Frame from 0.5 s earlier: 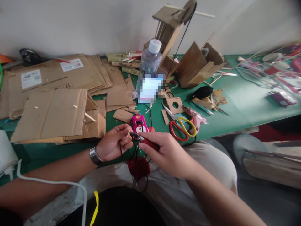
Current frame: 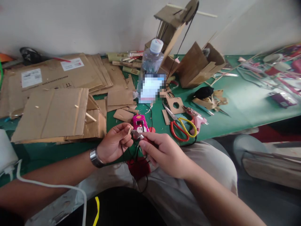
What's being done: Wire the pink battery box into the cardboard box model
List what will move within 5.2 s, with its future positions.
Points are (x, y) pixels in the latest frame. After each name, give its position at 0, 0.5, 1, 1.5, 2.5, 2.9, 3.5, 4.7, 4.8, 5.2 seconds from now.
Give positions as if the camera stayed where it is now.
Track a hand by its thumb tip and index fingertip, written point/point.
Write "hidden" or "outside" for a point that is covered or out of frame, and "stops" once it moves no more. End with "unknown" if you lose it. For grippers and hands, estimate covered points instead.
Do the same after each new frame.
red utility knife: (145, 139) (147, 138) (147, 138) (148, 138) (147, 136) (148, 138) (148, 138) stops
small cardboard piece: (130, 131) (132, 128) (132, 126) (132, 127) (128, 124) (130, 124) stops
right hand: (138, 141)/(144, 151) (140, 139)/(143, 146) (141, 138)/(137, 133) (141, 139)/(136, 133) (142, 138)/(141, 146) (141, 139)/(138, 128) (145, 141)/(138, 128) (149, 137)/(141, 130) stops

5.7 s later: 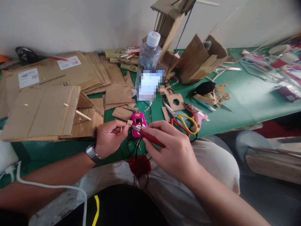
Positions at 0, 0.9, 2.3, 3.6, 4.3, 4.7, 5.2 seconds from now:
red utility knife: (150, 136) (149, 136) (148, 135) (150, 134) (145, 130) (147, 132) (143, 129)
left hand: (129, 126)/(128, 130) (127, 121)/(128, 124) (131, 123)/(131, 119) (129, 123)/(130, 120) stops
right hand: (149, 136)/(140, 131) (149, 135)/(140, 129) (147, 135)/(139, 128) (144, 134)/(140, 128) (148, 132)/(138, 130) (145, 133)/(139, 125) (146, 130)/(140, 126)

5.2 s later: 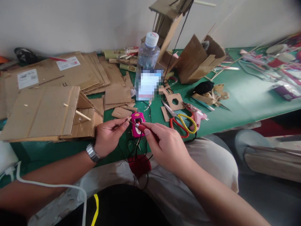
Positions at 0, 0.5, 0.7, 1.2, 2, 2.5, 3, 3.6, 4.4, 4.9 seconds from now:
red utility knife: (143, 129) (146, 131) (145, 131) (143, 132) (141, 127) (142, 127) (141, 127) (145, 129) (149, 135) (151, 131)
small cardboard piece: (129, 119) (128, 119) (128, 119) (128, 119) (128, 119) (130, 120) (128, 118) (128, 119) (134, 132) (130, 128)
left hand: (129, 122)/(128, 118) (128, 123)/(128, 125) (128, 123)/(128, 125) (128, 124)/(128, 125) (127, 124)/(127, 126) (129, 125)/(128, 126) (128, 123)/(127, 125) (128, 123)/(127, 125) (133, 133)/(133, 133) (130, 129)/(129, 136)
right hand: (146, 129)/(139, 126) (144, 132)/(141, 125) (143, 133)/(140, 126) (147, 133)/(137, 127) (144, 131)/(140, 123) (149, 134)/(137, 130) (144, 130)/(141, 124) (146, 135)/(136, 124) (139, 134)/(139, 133) (143, 132)/(140, 125)

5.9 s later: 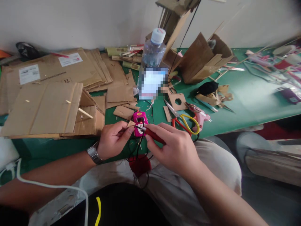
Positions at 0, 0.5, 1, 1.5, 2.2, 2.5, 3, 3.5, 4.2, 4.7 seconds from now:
red utility knife: (151, 134) (150, 134) (148, 132) (145, 132) (142, 129) (144, 132) (162, 126) (157, 125) (152, 121) (151, 122)
small cardboard piece: (131, 124) (132, 125) (133, 125) (133, 124) (132, 124) (133, 123) (135, 125) (144, 127) (141, 126) (139, 126)
left hand: (133, 128)/(128, 134) (133, 129)/(129, 135) (133, 128)/(129, 135) (133, 128)/(129, 134) (133, 127)/(129, 132) (133, 127)/(130, 131) (135, 128)/(133, 132) (133, 127)/(136, 133) (134, 125)/(133, 128) (132, 123)/(129, 133)
right hand: (149, 134)/(143, 126) (148, 135)/(144, 128) (149, 135)/(142, 127) (147, 135)/(141, 125) (146, 139)/(140, 128) (148, 138)/(140, 126) (150, 131)/(148, 127) (145, 129)/(145, 128) (142, 124)/(143, 124) (139, 125)/(143, 128)

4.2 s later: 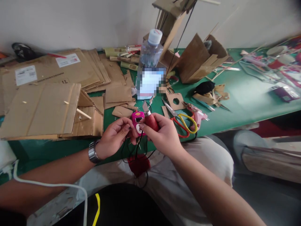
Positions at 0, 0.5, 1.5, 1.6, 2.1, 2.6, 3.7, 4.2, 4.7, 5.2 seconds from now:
red utility knife: (150, 121) (150, 122) (153, 124) (158, 118) (141, 134) (168, 112) hidden (166, 119) stops
black cord: (131, 146) (131, 146) (131, 146) (131, 146) (131, 146) (131, 146) (149, 141) (167, 131) (163, 134) (159, 137)
left hand: (132, 125)/(132, 128) (131, 123)/(128, 132) (134, 126)/(135, 129) (133, 125)/(136, 126) (134, 133)/(136, 134) (132, 120)/(129, 120) (128, 117)/(127, 120) (122, 113)/(120, 118) (122, 115)/(122, 118) (128, 122)/(127, 125)
right hand: (140, 124)/(142, 124) (138, 125)/(142, 128) (142, 127)/(144, 128) (148, 122)/(150, 122) (136, 138)/(134, 138) (165, 115)/(165, 114) (162, 107)/(164, 109) (232, 82)/(233, 90) unknown

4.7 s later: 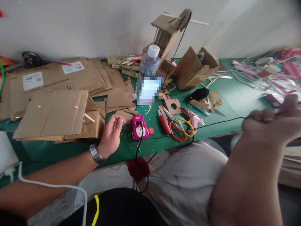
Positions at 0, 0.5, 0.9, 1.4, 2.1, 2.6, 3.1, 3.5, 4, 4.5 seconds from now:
black cord: (161, 136) (158, 139) (137, 121) (140, 135) (161, 139) (151, 121) (166, 119) (140, 128) (134, 127) (136, 127)
left hand: (123, 119)/(123, 122) (129, 125)/(128, 128) (129, 126)/(128, 127) (134, 140)/(135, 141) (128, 123)/(127, 122) (131, 125)/(127, 123) (130, 125)/(127, 122) (131, 124)/(126, 122) (132, 128)/(130, 126) (133, 130)/(132, 125)

